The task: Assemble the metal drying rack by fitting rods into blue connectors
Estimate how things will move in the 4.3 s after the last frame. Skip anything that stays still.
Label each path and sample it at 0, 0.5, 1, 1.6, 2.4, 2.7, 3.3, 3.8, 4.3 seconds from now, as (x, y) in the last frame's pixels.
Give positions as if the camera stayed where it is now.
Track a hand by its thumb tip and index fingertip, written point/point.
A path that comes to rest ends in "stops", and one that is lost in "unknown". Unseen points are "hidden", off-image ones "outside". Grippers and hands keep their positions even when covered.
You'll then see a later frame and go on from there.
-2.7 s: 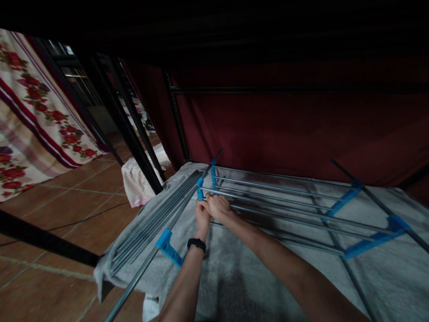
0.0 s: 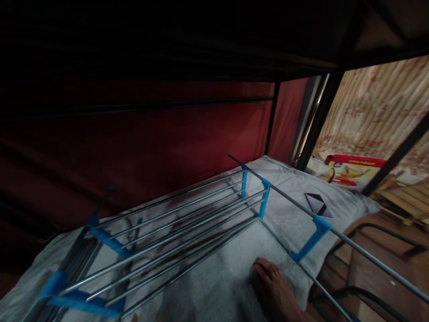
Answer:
right hand: (262, 282)/(252, 268) (260, 284)/(252, 266) (258, 279)/(251, 265) (255, 280)/(251, 265) (258, 279)/(252, 265) (258, 279)/(252, 266) (253, 273)/(248, 262) (254, 231)/(253, 238) (270, 202)/(266, 197)

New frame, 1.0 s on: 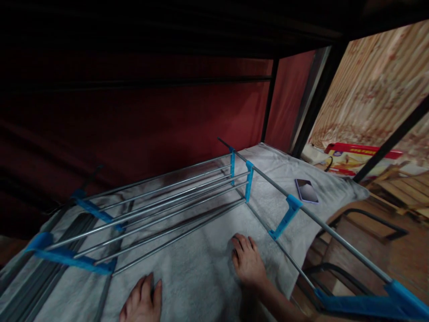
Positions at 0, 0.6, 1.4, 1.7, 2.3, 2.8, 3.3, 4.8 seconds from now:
left hand: (155, 295)/(157, 280) (156, 290)/(155, 277) (158, 286)/(154, 277) (159, 287)/(156, 277) (159, 288)/(161, 272) (158, 275)/(160, 268) (179, 220)/(178, 209) (222, 186)/(226, 178)
right hand: (236, 253)/(231, 241) (233, 253)/(231, 241) (236, 253)/(233, 241) (236, 252)/(232, 242) (233, 248)/(230, 239) (236, 212)/(235, 218) (253, 184)/(251, 181) (249, 171)/(245, 166)

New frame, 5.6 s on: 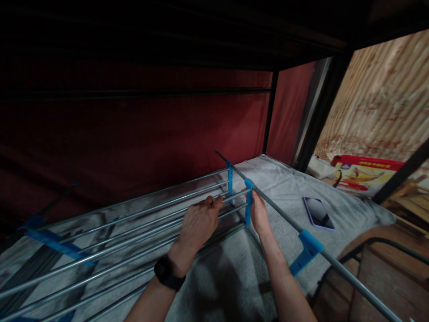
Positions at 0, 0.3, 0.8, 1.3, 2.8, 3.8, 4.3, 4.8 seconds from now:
left hand: (215, 208)/(220, 201) (218, 206)/(221, 203) (222, 204)/(222, 206) (196, 221)/(189, 210) (188, 221)/(179, 227) (143, 258)/(152, 245) (172, 270)/(175, 256) (167, 265)/(171, 255)

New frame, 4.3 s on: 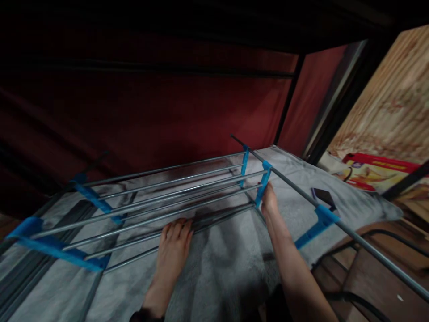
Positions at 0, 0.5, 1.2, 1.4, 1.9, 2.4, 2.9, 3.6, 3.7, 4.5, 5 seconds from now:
metal rack with blue connectors: (188, 204) (180, 205) (179, 207) (180, 208) (180, 208) (180, 208) (182, 206) (193, 205) (193, 205) (194, 204) (185, 208)
left hand: (190, 232)/(192, 222) (185, 229)/(187, 222) (181, 227)/(185, 220) (182, 227)/(185, 220) (182, 227)/(186, 221) (183, 227)/(187, 221) (186, 228)/(188, 218) (179, 233)/(175, 233) (179, 232)/(175, 232) (185, 236)/(184, 227) (174, 254)/(185, 236)
right hand: (268, 181)/(261, 185) (266, 193)/(261, 196) (254, 200)/(256, 199) (255, 199)/(255, 199) (255, 200)/(256, 199) (256, 200)/(256, 199) (257, 200)/(256, 200) (258, 200)/(261, 201) (258, 200)/(261, 201) (255, 201)/(261, 201) (236, 224)/(238, 228)

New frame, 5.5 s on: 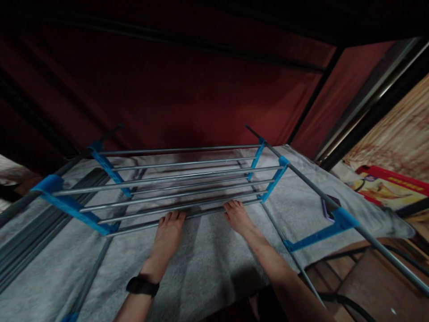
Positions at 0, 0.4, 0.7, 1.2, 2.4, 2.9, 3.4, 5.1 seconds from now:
left hand: (177, 222)/(185, 215) (180, 222)/(186, 217) (179, 222)/(188, 217) (181, 223)/(189, 217) (168, 232)/(171, 223) (109, 252)/(102, 248) (106, 246)/(107, 241) (121, 231)/(119, 236)
right hand: (225, 214)/(223, 210) (220, 213)/(218, 212) (221, 213)/(218, 211) (220, 214)/(218, 212) (218, 214)/(217, 212) (216, 215)/(215, 212) (216, 214)/(211, 213) (267, 200)/(267, 196)

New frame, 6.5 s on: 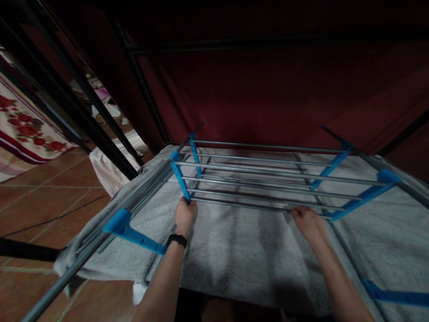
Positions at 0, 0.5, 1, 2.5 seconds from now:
right hand: (295, 214)/(293, 214) (267, 212)/(263, 209) (267, 213)/(262, 211) (269, 213)/(263, 207)

